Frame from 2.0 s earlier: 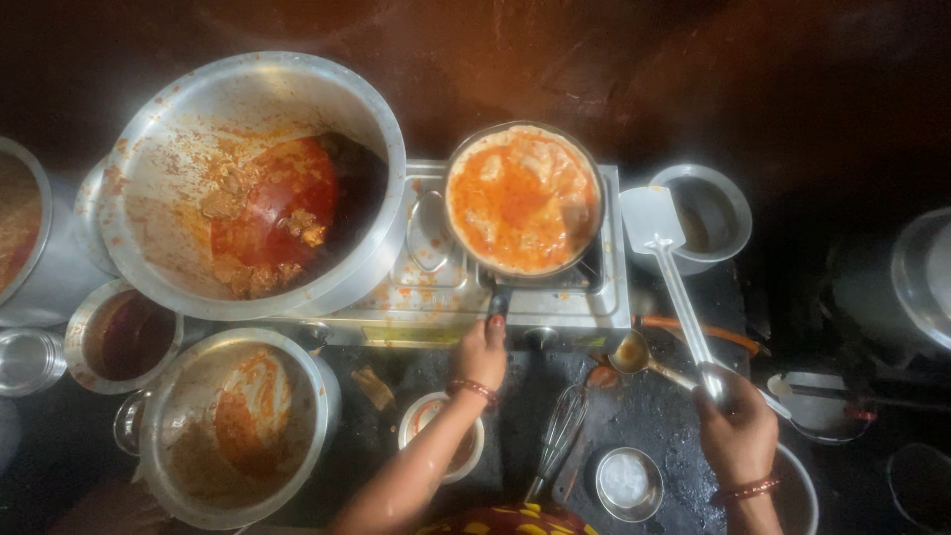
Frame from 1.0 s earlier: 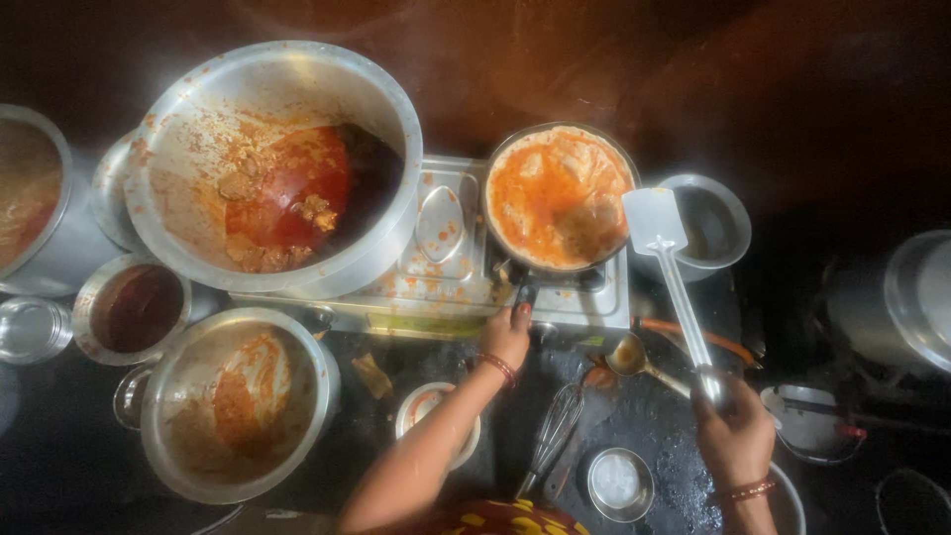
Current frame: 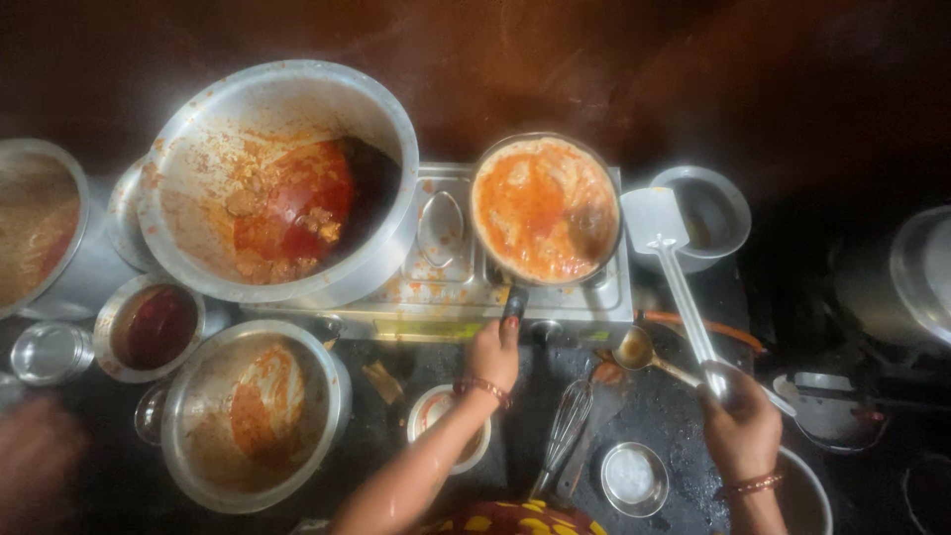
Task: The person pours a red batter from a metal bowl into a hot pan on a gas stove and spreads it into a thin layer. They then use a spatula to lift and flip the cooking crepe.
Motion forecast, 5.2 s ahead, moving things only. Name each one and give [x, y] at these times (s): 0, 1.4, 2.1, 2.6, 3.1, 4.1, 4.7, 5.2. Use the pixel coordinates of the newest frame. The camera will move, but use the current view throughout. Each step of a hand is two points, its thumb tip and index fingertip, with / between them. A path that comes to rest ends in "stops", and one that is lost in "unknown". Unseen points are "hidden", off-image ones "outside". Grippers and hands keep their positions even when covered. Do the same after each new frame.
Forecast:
steel spatula: [676, 282] [678, 268] [609, 261] [526, 287] [507, 287] [505, 286] [558, 248] [646, 257]
brass-colored ladle: [664, 367] [664, 367] [664, 367] [689, 385] [570, 219] [435, 217] stops
left hand: [511, 323]/[506, 338] [513, 331]/[518, 353] [561, 382]/[566, 382] [508, 398]/[501, 407] [503, 387]/[499, 377] [498, 384]/[498, 388] [585, 357]/[590, 345] [527, 330]/[505, 316]
right hand: [701, 389]/[712, 366] [697, 374]/[709, 353] [624, 401]/[629, 376] [724, 422]/[733, 421] [629, 330]/[628, 318] [553, 346]/[531, 329] [586, 391]/[575, 372] [666, 362]/[655, 351]

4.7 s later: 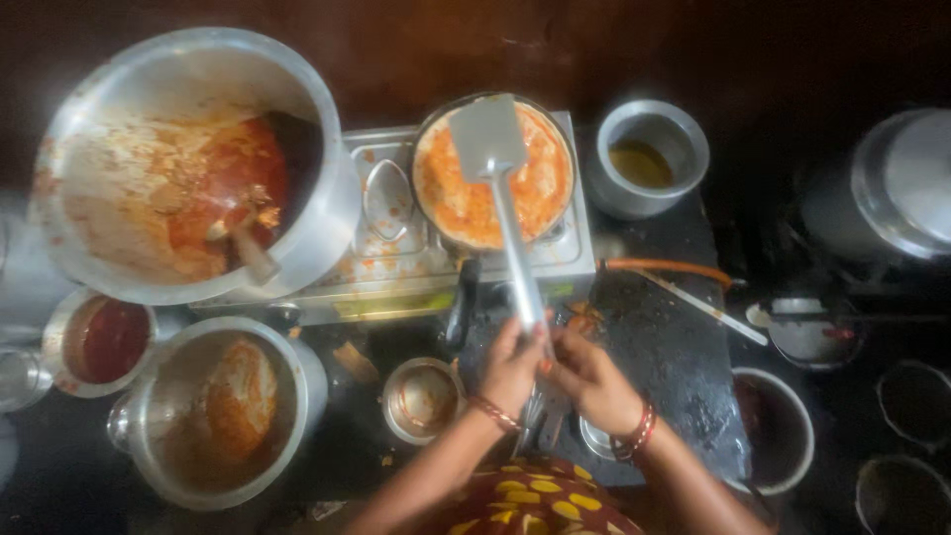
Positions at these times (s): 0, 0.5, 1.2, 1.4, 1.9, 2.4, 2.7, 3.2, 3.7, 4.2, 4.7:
black-handled frying pan: [493, 178] [494, 178] [470, 163] [469, 162] [486, 211] [459, 218] [490, 234] [532, 205] [525, 172] [491, 154] [478, 152]
steel spatula: [505, 215] [600, 215] [657, 209] [656, 208] [656, 211] [654, 207] [659, 209] [677, 212] [674, 212] [663, 209] [646, 212]
orange crepe: [493, 175] [493, 173] [470, 158] [469, 156] [485, 206] [459, 214] [489, 228] [531, 200] [523, 167] [490, 149] [478, 147]
left hand: [544, 329]/[550, 315] [486, 305]/[463, 294] [465, 273]/[449, 282] [467, 271]/[453, 276] [460, 326]/[447, 331] [451, 337]/[441, 343] [471, 355]/[455, 355] [500, 321]/[489, 320] [497, 288]/[488, 290] [479, 280]/[466, 284] [478, 272]/[464, 273]
right hand: [547, 365]/[535, 345] [630, 323]/[618, 313] [670, 326]/[658, 313] [669, 324]/[660, 309] [662, 323]/[660, 322] [664, 319]/[657, 303] [667, 321]/[661, 302] [686, 323]/[676, 318] [682, 325]/[673, 315] [677, 322]/[671, 312] [670, 325]/[660, 322]

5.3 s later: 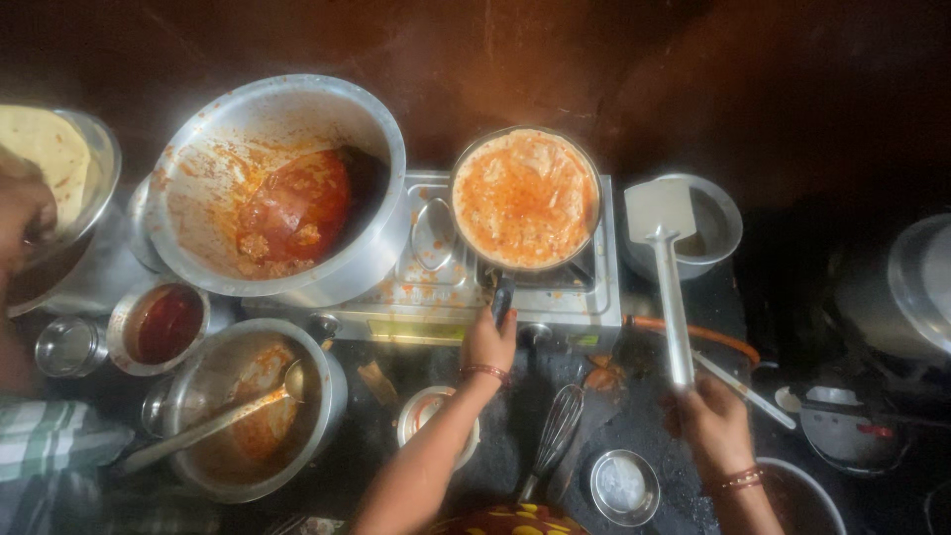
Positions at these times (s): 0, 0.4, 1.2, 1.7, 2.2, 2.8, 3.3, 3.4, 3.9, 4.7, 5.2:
black-handled frying pan: [525, 204] [516, 212] [509, 245] [511, 267] [547, 275] [565, 246] [565, 226] [567, 224] [549, 206] [541, 203] [532, 204]
orange crepe: [525, 199] [516, 208] [509, 240] [511, 262] [547, 271] [565, 241] [565, 222] [567, 220] [550, 202] [542, 197] [532, 197]
left hand: [513, 312]/[498, 310] [524, 317]/[508, 326] [532, 356]/[515, 357] [533, 384]/[515, 382] [545, 394]/[520, 383] [535, 352]/[518, 355] [532, 331]/[515, 335] [531, 328]/[512, 331] [521, 315]/[505, 310] stops

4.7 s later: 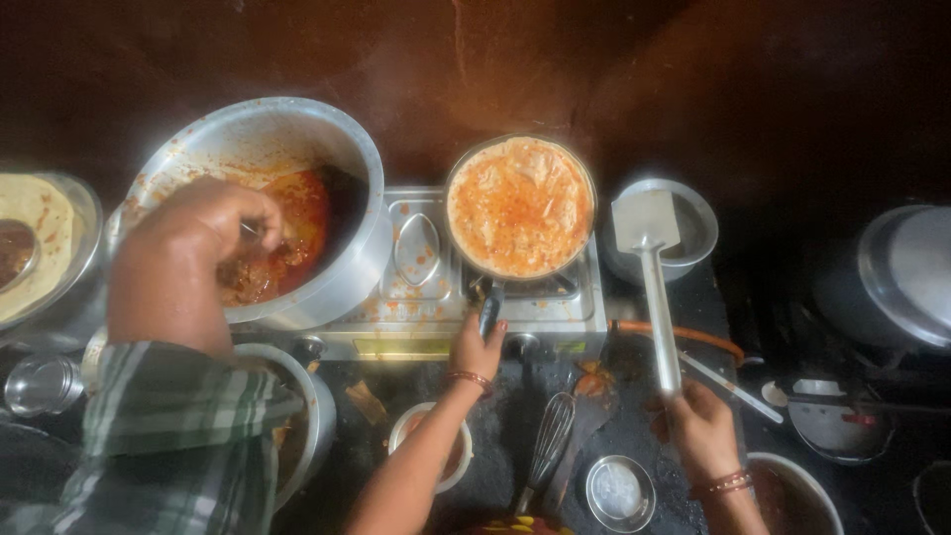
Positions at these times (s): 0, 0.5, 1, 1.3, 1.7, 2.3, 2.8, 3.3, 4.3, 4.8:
black-handled frying pan: [520, 213] [511, 213] [498, 220] [486, 233] [486, 249] [484, 252] [488, 260] [520, 275] [539, 258] [524, 237]
steel spatula: [655, 287] [652, 289] [652, 291] [659, 293] [652, 294] [648, 304] [644, 303] [645, 303] [653, 299] [645, 302]
orange crepe: [520, 207] [511, 207] [498, 215] [486, 229] [486, 242] [484, 248] [488, 256] [520, 269] [538, 254] [524, 233]
left hand: [504, 322]/[486, 316] [508, 323]/[486, 314] [514, 325]/[491, 319] [529, 340]/[516, 342] [535, 352]/[516, 353] [535, 359]/[519, 364] [528, 369]/[497, 365] [520, 391]/[495, 383] [525, 366]/[510, 365] [526, 350]/[510, 349]
right hand: [669, 392]/[666, 383] [666, 391]/[659, 388] [666, 393]/[663, 384] [673, 397]/[668, 391] [667, 397]/[661, 389] [665, 405]/[665, 397] [664, 404]/[662, 393] [666, 404]/[661, 401] [671, 404]/[669, 405] [670, 411]/[679, 401]

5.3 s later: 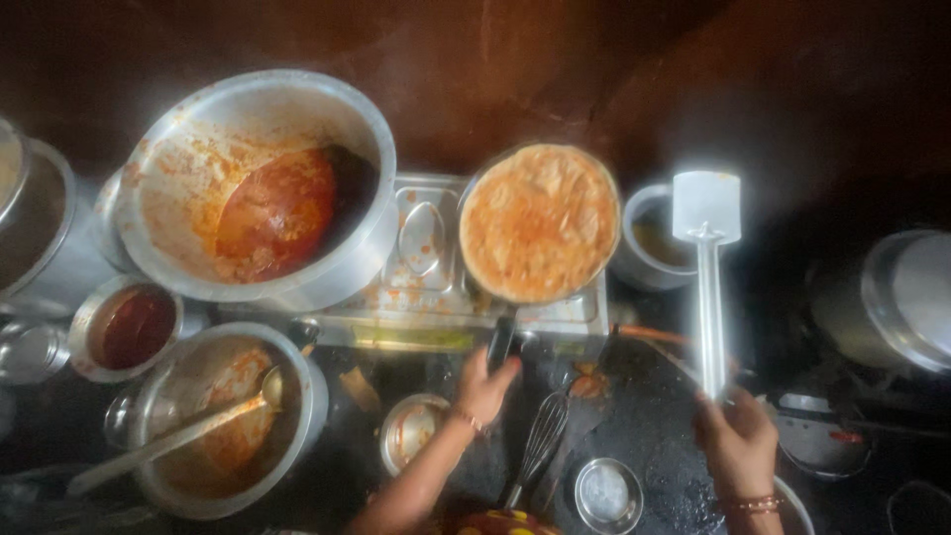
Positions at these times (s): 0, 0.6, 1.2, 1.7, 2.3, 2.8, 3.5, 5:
black-handled frying pan: [539, 229] [538, 226] [515, 213] [512, 213] [513, 212] [510, 214] [512, 215] [536, 239]
steel spatula: [709, 279] [698, 295] [664, 284] [669, 254] [662, 253] [652, 265] [649, 293] [648, 252]
orange crepe: [539, 223] [538, 222] [515, 207] [512, 207] [514, 207] [510, 207] [512, 210] [576, 175]
left hand: [518, 359]/[509, 355] [520, 347]/[506, 341] [525, 331]/[506, 336] [538, 328]/[517, 328] [541, 329]/[522, 332] [539, 327]/[519, 332] [533, 330]/[515, 335] [508, 349]/[494, 352]
right hand: [703, 399]/[708, 395] [691, 401]/[696, 403] [704, 389]/[713, 347] [735, 348]/[724, 300] [721, 352]/[718, 303] [710, 360]/[710, 316] [721, 347]/[710, 324] [683, 308]/[679, 291]

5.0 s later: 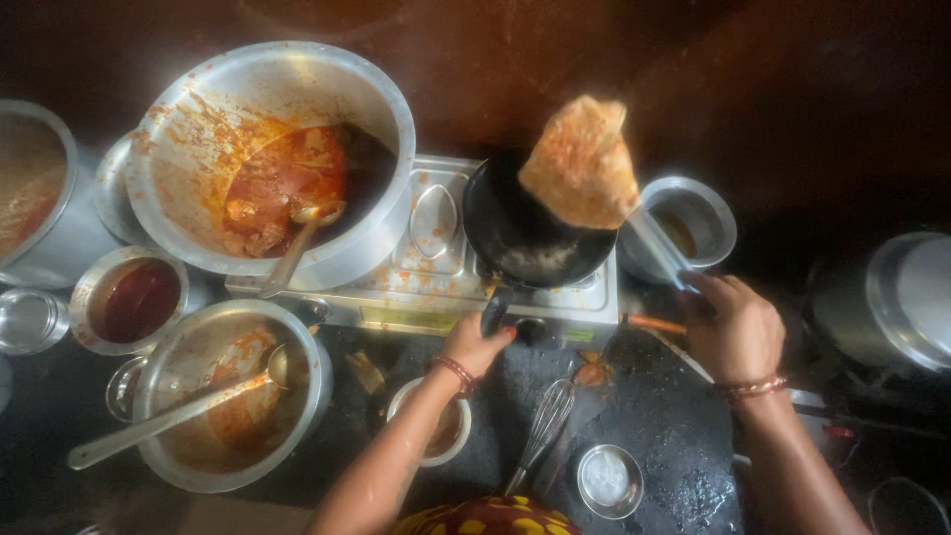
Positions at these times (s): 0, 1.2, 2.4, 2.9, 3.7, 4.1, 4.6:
steel spatula: [654, 241] [686, 256] [549, 265] stops
orange crepe: [581, 163] [540, 220] [534, 213] stops
small batter-stained metal bowl: [429, 421] [429, 421] [426, 413] [558, 403] [663, 372] stops
wire whisk: [542, 429] [542, 429] [540, 416] [668, 413] [694, 417] stops
dark kitchen knife: [557, 458] [557, 458] [557, 458] [557, 458] [557, 458] [582, 392] [620, 474]
left hand: [511, 331]/[497, 333] [452, 312]/[440, 313] [403, 431]/[398, 444] [526, 406]/[519, 403] [576, 429]/[568, 401] [591, 440]/[565, 405] [614, 479]/[602, 433]
right hand: [691, 294]/[688, 277] [726, 362]/[731, 343] [519, 501]/[501, 486] [641, 474]/[652, 446] [683, 445]/[693, 427] [623, 464]/[617, 456] [612, 486]/[610, 455]

